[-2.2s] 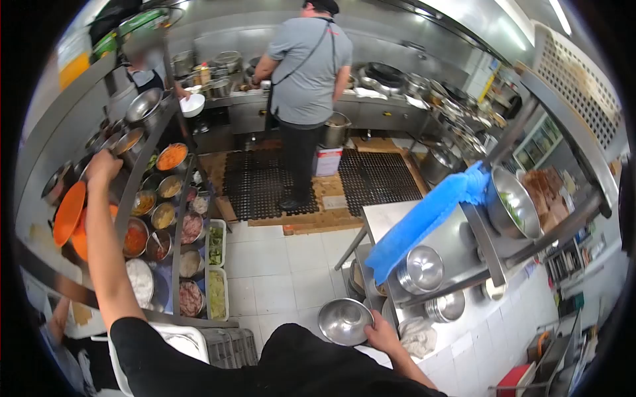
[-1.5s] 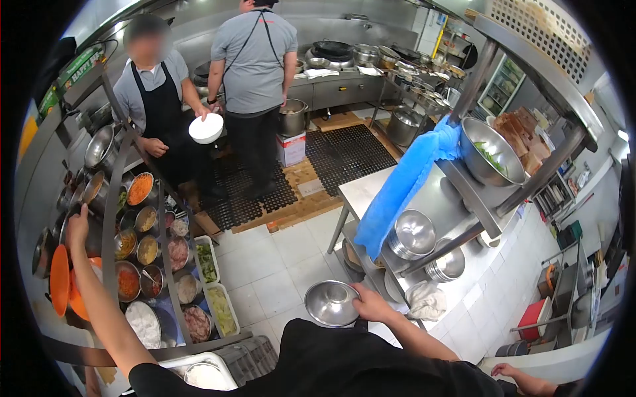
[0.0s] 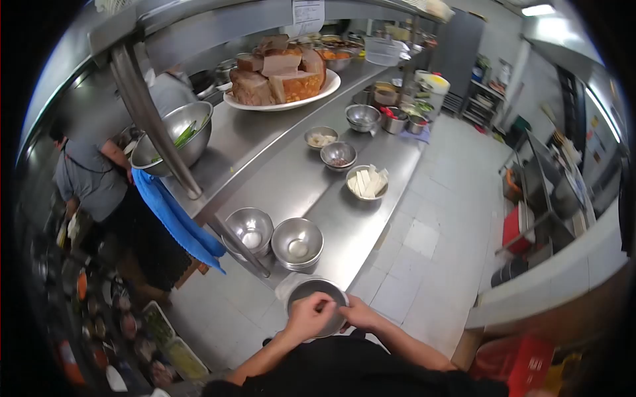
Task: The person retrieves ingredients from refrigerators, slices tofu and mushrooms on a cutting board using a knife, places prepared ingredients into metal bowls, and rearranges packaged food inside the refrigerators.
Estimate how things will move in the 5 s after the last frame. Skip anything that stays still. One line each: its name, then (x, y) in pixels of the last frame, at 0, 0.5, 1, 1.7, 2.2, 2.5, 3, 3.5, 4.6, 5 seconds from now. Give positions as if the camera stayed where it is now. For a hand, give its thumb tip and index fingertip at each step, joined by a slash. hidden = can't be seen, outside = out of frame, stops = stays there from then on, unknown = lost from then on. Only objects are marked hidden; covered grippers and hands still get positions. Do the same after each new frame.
small steel bowl: (318, 304) (418, 252) (466, 185) (476, 134) (450, 102) (439, 93) stops
dark shiitake mushrooms: hidden hidden hidden (474, 134) (449, 105) (444, 91) (437, 79) stops
left hand: (333, 303)/(331, 302) (428, 256)/(425, 254) (472, 180)/(470, 180) (478, 125)/(479, 128) (450, 97)/(451, 99) (445, 85)/(445, 86) (440, 76)/(438, 77) (438, 75)/(435, 73) stops
right hand: (336, 313)/(327, 303) (431, 259)/(424, 253) (475, 190)/(471, 189) (483, 136)/(479, 136) (456, 103)/(453, 104) (445, 95)/(442, 96) (443, 77)/(442, 78) (440, 74)/(437, 71) (440, 77)/(441, 80) (419, 74)/(418, 75)

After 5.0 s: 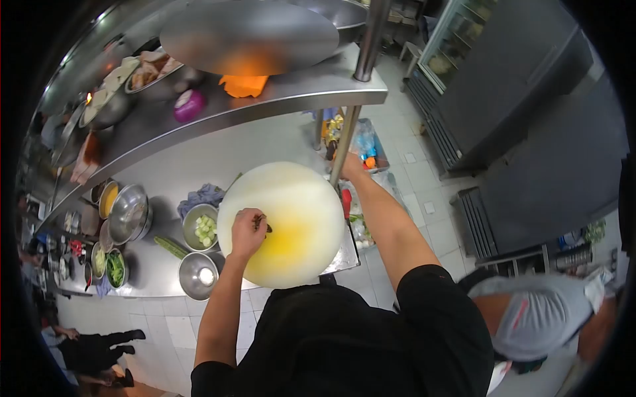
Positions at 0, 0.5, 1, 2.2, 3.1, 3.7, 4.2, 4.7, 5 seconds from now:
dark shiitake mushrooms: (262, 224) (261, 235) (261, 235) (261, 235) (270, 244) (272, 246) (270, 246) (282, 238) (285, 231)
dark-handled broad knife: hidden (372, 187) (323, 234) (307, 253) (301, 265) (291, 264) (286, 262) (295, 271) (300, 247)
left hand: (263, 221)/(261, 218) (293, 255)/(294, 249) (286, 254)/(291, 249) (284, 254)/(284, 251) (275, 263)/(275, 259) (273, 264)/(274, 261) (271, 264)/(272, 262) (258, 228)/(262, 222) (271, 259)/(272, 254)
right hand: (333, 163)/(338, 161) (411, 182)/(410, 179) (351, 255)/(351, 237) (339, 265)/(325, 246) (345, 281)/(317, 263) (337, 278)/(309, 261) (319, 272)/(304, 255) (331, 275)/(317, 262) (335, 261)/(321, 243)

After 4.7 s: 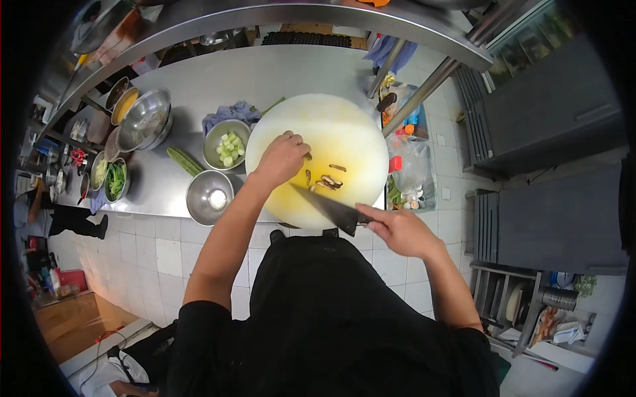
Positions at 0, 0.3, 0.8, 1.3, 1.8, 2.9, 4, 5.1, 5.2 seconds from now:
dark shiitake mushrooms: (321, 174) (329, 166) (331, 166) (332, 167) (334, 165) (337, 166) stops
dark-handled broad knife: (336, 211) (352, 185) (334, 192) (334, 198) (342, 190) (330, 196) (351, 194) (375, 200) (375, 199)
left hand: (299, 155)/(306, 150) (306, 193)/(309, 187) (307, 194)/(310, 190) (302, 195)/(307, 193) (298, 192)/(298, 187) (302, 199)/(304, 195) (307, 199)/(303, 179) (345, 208)/(332, 175) (340, 202)/(323, 169)
right hand: (375, 226)/(362, 207) (386, 211)/(376, 188) (380, 217)/(353, 193) (380, 223)/(354, 200) (377, 214)/(364, 193) (375, 216)/(348, 195) (377, 213)/(372, 194) (413, 225)/(404, 212) (416, 224)/(407, 212)

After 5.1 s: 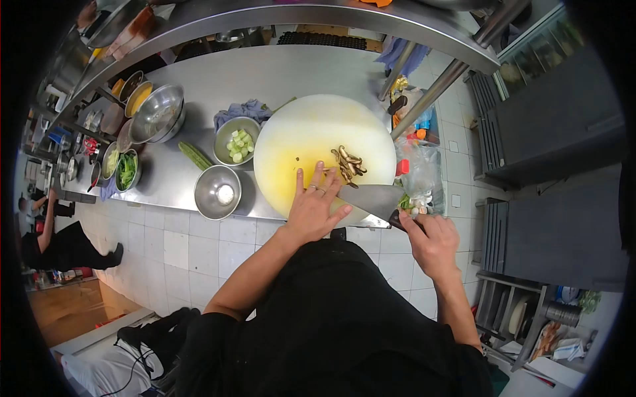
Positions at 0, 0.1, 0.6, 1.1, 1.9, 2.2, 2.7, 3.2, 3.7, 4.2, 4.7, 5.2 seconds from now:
small steel bowl: (219, 193) (219, 193) (219, 193) (219, 193) (219, 193) (219, 193) (219, 193) (218, 197) (387, 270) (466, 264) (523, 208) (534, 171)
dark shiitake mushrooms: (346, 166) (346, 166) (346, 166) (346, 166) (267, 172) (214, 197) (214, 197) (219, 202) (379, 263) (456, 261) (517, 207) (529, 171)
dark-handled broad knife: (378, 201) (378, 201) (401, 184) (368, 186) (293, 179) (230, 191) (250, 187) (331, 150) (337, 164) stops
left hand: (349, 209)/(338, 176) (344, 202)/(328, 169) (319, 204)/(304, 175) (319, 199)/(300, 164) (267, 188)/(255, 157) (210, 206)/(198, 189) (223, 201)/(208, 189) (203, 208)/(207, 206) (361, 268)/(368, 262) (455, 257)/(451, 256) (519, 203)/(514, 191) (532, 166)/(526, 158)
right hand: (415, 229)/(406, 216) (418, 228)/(410, 215) (437, 218)/(433, 200) (392, 209)/(394, 189) (312, 204)/(309, 185) (236, 209)/(231, 191) (260, 206)/(261, 192) (333, 203)/(332, 180) (435, 298)/(437, 284) (500, 288)/(498, 281) (488, 303)/(486, 306) (515, 230)/(513, 230)

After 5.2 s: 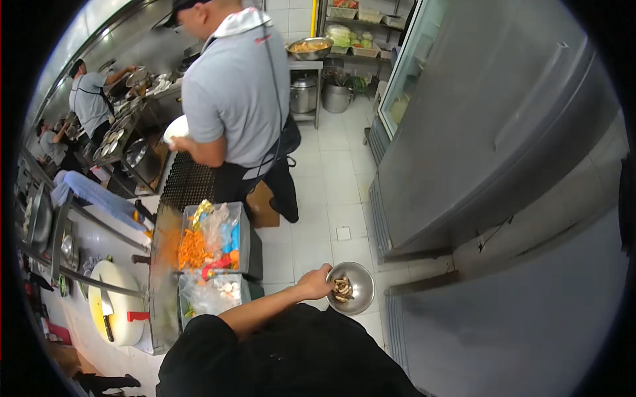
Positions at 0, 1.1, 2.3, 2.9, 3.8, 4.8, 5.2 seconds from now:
small steel bowl: (349, 288) (315, 110) (326, 70) (337, 62) (343, 94) (368, 87) (392, 81)
dark shiitake mushrooms: (342, 289) (312, 114) (325, 74) hidden hidden (364, 91) (389, 83)
glass refrigerator door: (409, 69) (409, 69) (383, 5) (370, 21) stops
left hand: (333, 286)/(329, 271) (305, 109)/(298, 111) (317, 70)/(317, 71) (328, 61)/(329, 65) (337, 93)/(336, 96) (361, 84)/(360, 86) (386, 77)/(385, 79)
right hand: (384, 348)/(386, 346) (403, 42)/(414, 35) (430, 12)/(440, 16) (403, 78)/(404, 81) (414, 76)/(415, 77) stops

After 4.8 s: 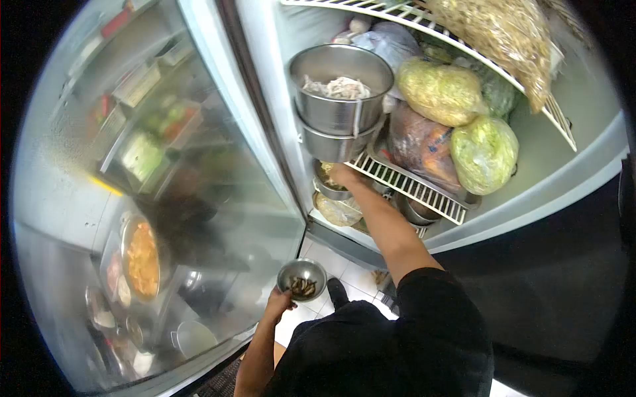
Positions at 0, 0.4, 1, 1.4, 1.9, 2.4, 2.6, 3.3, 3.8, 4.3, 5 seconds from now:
small steel bowl: (302, 280) (326, 235) (333, 237) (379, 326) outside outside outside outside hidden hidden hidden
dark shiitake mushrooms: (302, 287) (324, 244) hidden hidden hidden hidden hidden hidden hidden hidden hidden
handful of pale yellow shredded vegetable: (329, 173) (328, 173) (329, 243) (374, 325) outside outside outside outside hidden hidden hidden
left hand: (290, 290)/(289, 286) (313, 246)/(312, 245) (320, 247)/(319, 243) (367, 328)/(370, 322) outside outside outside outside outside outside unknown
right hand: (329, 171)/(334, 171) (330, 171)/(336, 168) (336, 244)/(332, 228) (375, 346)/(385, 331) outside outside outside outside unknown

